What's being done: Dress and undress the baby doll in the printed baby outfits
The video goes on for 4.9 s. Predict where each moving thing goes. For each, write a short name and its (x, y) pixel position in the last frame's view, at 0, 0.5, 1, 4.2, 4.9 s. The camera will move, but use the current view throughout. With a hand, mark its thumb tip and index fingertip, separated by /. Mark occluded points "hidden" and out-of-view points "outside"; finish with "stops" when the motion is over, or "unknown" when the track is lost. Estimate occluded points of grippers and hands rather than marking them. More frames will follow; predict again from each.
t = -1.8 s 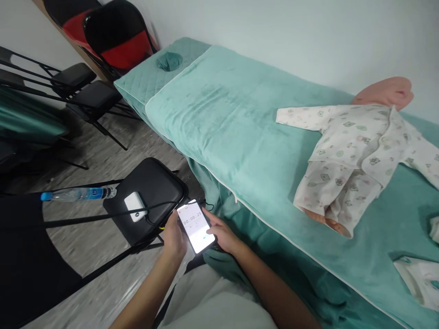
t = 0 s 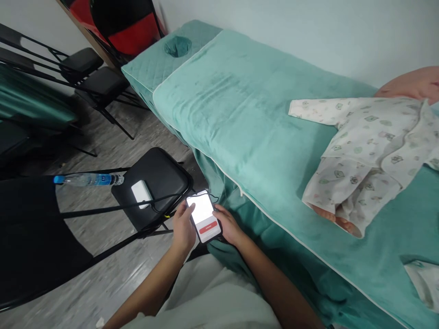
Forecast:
smartphone: (204, 217) (204, 216) (204, 216) (171, 190) (171, 190)
left hand: (196, 203)/(192, 201) (192, 201)/(190, 202) (190, 201)/(194, 201) (197, 213)/(198, 211) (210, 297)/(191, 292)
right hand: (213, 212)/(211, 206) (211, 213)/(210, 206) (213, 213)/(211, 207) (280, 301)/(275, 291) unknown

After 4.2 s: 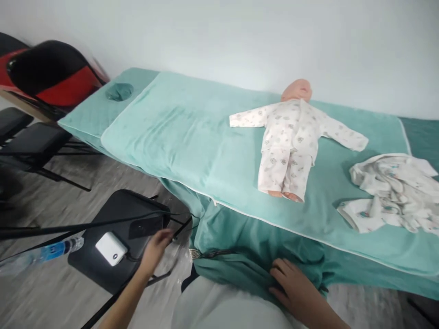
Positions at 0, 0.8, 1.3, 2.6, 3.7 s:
white printed baby shirt: (293, 129) (293, 129) (293, 129) (285, 133) (286, 135)
left hand: (178, 240)/(179, 238) (202, 315)/(183, 323) (255, 222)/(256, 227) (291, 104)/(297, 101) (292, 109)/(300, 108)

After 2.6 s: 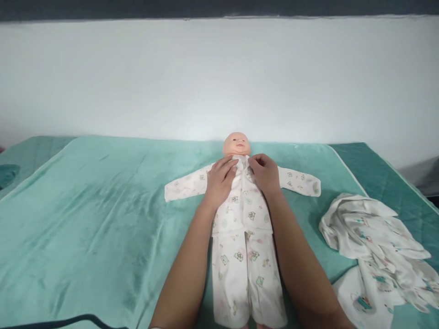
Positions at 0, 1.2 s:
left hand: (234, 168)/(240, 161) (237, 176)/(245, 171)
right hand: (250, 159)/(250, 164) (244, 174)/(251, 180)

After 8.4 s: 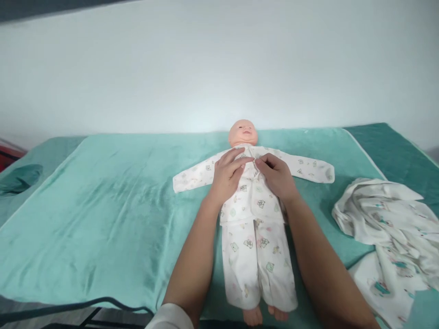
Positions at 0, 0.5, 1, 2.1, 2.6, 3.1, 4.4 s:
white printed baby shirt: (250, 186) (252, 185) (251, 185) (251, 185) (251, 185) (252, 186) (288, 172)
left hand: (243, 164)/(254, 160) (241, 166)/(255, 160) (241, 166)/(256, 160) (253, 183)/(251, 183) (250, 181)/(249, 184) (252, 181)/(250, 183) (200, 160)/(195, 168)
right hand: (257, 159)/(262, 169) (258, 166)/(259, 169) (261, 165)/(261, 166) (259, 172)/(255, 175) (256, 173)/(258, 183) (256, 175)/(256, 183) unknown

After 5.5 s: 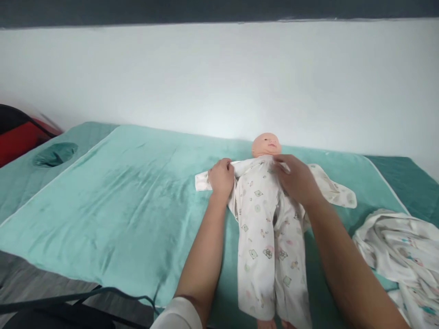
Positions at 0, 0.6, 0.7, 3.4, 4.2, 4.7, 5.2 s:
baby doll: (269, 208) (270, 210) (273, 210) (295, 205) (280, 212) (269, 209) (263, 206)
white printed baby shirt: (317, 185) (309, 187) (232, 199) (333, 188) (312, 205) (307, 204) (306, 199)
left hand: (228, 165)/(232, 163) (228, 165)/(233, 162) (227, 164)/(231, 162) (244, 167)/(244, 162) (311, 181)/(308, 178) (303, 179)/(301, 174) (299, 173)/(303, 167)
right hand: (276, 167)/(272, 161) (237, 173)/(237, 169) (242, 172)/(244, 168) (364, 175)/(380, 142) (320, 180)/(317, 173) (320, 180)/(316, 177) (330, 180)/(325, 177)

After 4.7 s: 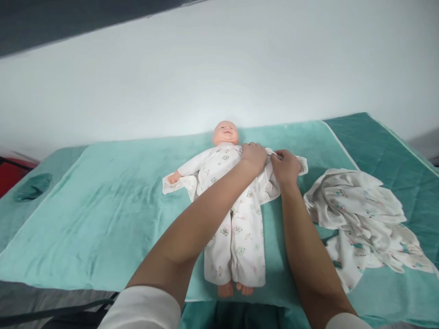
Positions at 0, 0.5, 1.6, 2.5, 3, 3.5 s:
white printed baby shirt: (269, 181) (267, 176) (264, 181) (266, 180) (267, 181) (257, 187)
right hand: (274, 156)/(273, 154) (282, 154)/(280, 152) (287, 149)/(287, 144) (279, 151)/(279, 148) (279, 152)/(279, 148) (244, 158)/(243, 149)

